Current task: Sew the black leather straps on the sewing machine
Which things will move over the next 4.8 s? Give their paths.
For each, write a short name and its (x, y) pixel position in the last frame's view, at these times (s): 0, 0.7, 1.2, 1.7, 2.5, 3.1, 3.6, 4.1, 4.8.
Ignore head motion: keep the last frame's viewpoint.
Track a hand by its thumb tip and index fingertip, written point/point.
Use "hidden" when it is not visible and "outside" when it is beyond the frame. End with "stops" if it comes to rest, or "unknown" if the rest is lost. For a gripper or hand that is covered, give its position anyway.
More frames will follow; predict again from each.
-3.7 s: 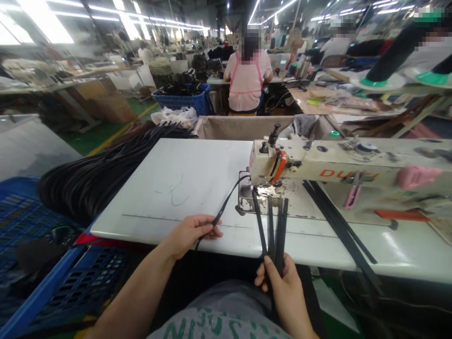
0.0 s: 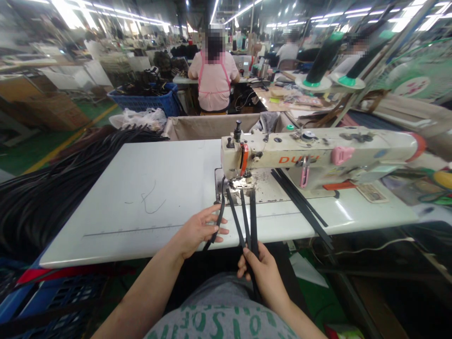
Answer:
single black leather strap: (220, 217) (220, 216) (221, 214) (221, 213) (210, 213) (202, 220) (197, 228) (195, 234) (205, 259)
bunch of black leather straps: (248, 231) (248, 230) (249, 229) (250, 229) (276, 220) (267, 206) (262, 207) stops
left hand: (224, 226)/(222, 206) (224, 226)/(221, 206) (224, 227)/(220, 203) (224, 227)/(221, 203) (212, 216)/(215, 210) (207, 226)/(207, 227) (200, 239)/(200, 242) (190, 251)/(193, 248) (184, 266)/(192, 262)
right hand: (242, 243)/(245, 249) (242, 243)/(245, 248) (242, 244)/(245, 249) (243, 243)/(245, 248) (267, 231)/(267, 232) (270, 216)/(272, 201) (235, 226)/(226, 211) (209, 224)/(199, 216) (216, 263)/(217, 266)

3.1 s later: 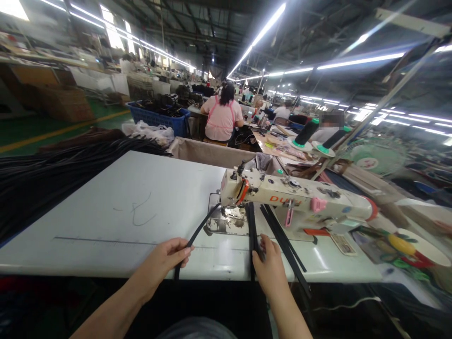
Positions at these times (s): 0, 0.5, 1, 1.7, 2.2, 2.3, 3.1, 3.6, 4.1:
single black leather strap: (191, 242) (185, 249) (180, 256) (184, 288) (204, 277) (207, 277) (204, 268) (202, 264) (185, 263)
left hand: (196, 248)/(193, 251) (186, 261)/(184, 266) (173, 273)/(173, 273) (160, 292)/(169, 290) (155, 277)/(147, 288) (158, 277)/(148, 289) (167, 254)/(153, 267) (165, 250)/(155, 262) (165, 224)/(154, 232)
right hand: (255, 250)/(258, 235) (222, 255)/(215, 237) (196, 249)/(187, 238) (196, 293)/(196, 297) (239, 274)/(236, 280) (241, 271)/(240, 280) (240, 266)/(240, 276) (242, 264)/(240, 273) (217, 285)/(212, 285)

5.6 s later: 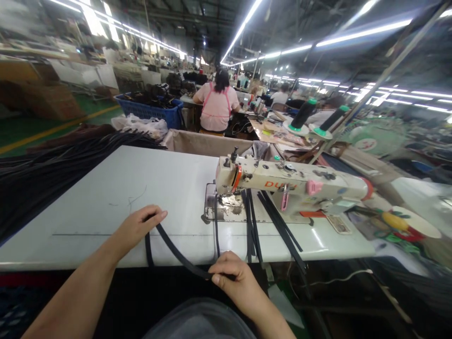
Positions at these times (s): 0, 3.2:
single black leather strap: (180, 257) (177, 238)
left hand: (167, 214)/(158, 224) (187, 201)/(186, 204)

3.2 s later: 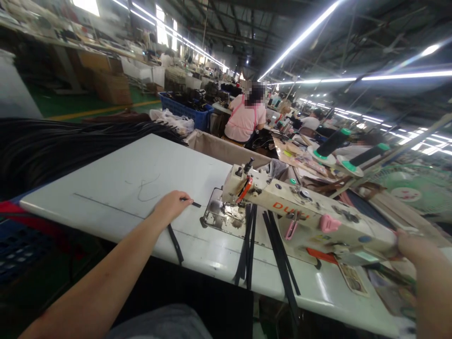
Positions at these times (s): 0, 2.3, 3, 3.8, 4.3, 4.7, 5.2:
single black leather strap: (172, 233) (165, 207) (163, 206) (178, 242) (212, 268) (218, 257) (212, 262)
left hand: (191, 200)/(189, 202) (172, 206)/(172, 207) (172, 205)/(169, 206) (181, 241)/(181, 243) (219, 266)/(219, 265) (220, 231)/(217, 230) (203, 209)/(201, 214)

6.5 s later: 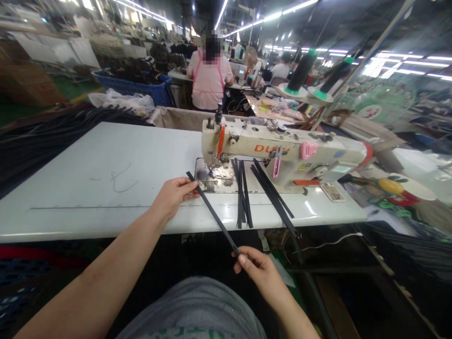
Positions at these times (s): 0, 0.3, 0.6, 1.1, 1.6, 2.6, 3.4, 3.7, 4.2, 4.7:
single black leather strap: (216, 218) (214, 220) (214, 222) (216, 223) (221, 218) (223, 220) (224, 220) (218, 226) (187, 220) (187, 224)
left hand: (201, 182)/(198, 185) (201, 181)/(196, 189) (201, 184)/(195, 191) (206, 185)/(202, 191) (202, 187)/(198, 191) (198, 195)/(192, 198) (199, 194)/(194, 197) (195, 189)/(193, 191) (201, 193)/(200, 200) (204, 201)/(200, 208)
right hand: (237, 254)/(233, 258) (234, 255)/(232, 262) (235, 256)/(233, 263) (234, 257)/(232, 266) (247, 255)/(241, 256) (262, 251)/(258, 250) (260, 249)/(258, 249) (249, 261)/(246, 265) (233, 190)/(225, 198) (225, 162)/(224, 168)

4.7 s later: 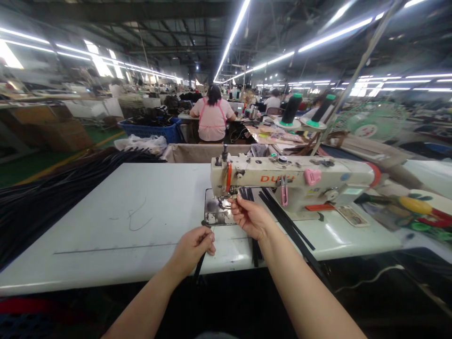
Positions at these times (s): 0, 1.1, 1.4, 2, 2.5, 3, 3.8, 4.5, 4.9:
single black leather strap: (200, 264) (204, 243) (211, 246) hidden hidden hidden hidden hidden hidden
bunch of black leather straps: (254, 239) (254, 239) (254, 239) (254, 220) (252, 225) (239, 222) (217, 217) (220, 218) (234, 231)
left hand: (215, 235)/(211, 243) (215, 238)/(213, 245) (217, 239)/(217, 245) (199, 242)/(206, 239) (201, 244)/(209, 237) (206, 242)/(210, 238) stops
right hand: (233, 193)/(233, 200) (230, 192)/(233, 203) (243, 214)/(250, 213) (259, 228)/(262, 226) (257, 237)/(257, 240) unknown

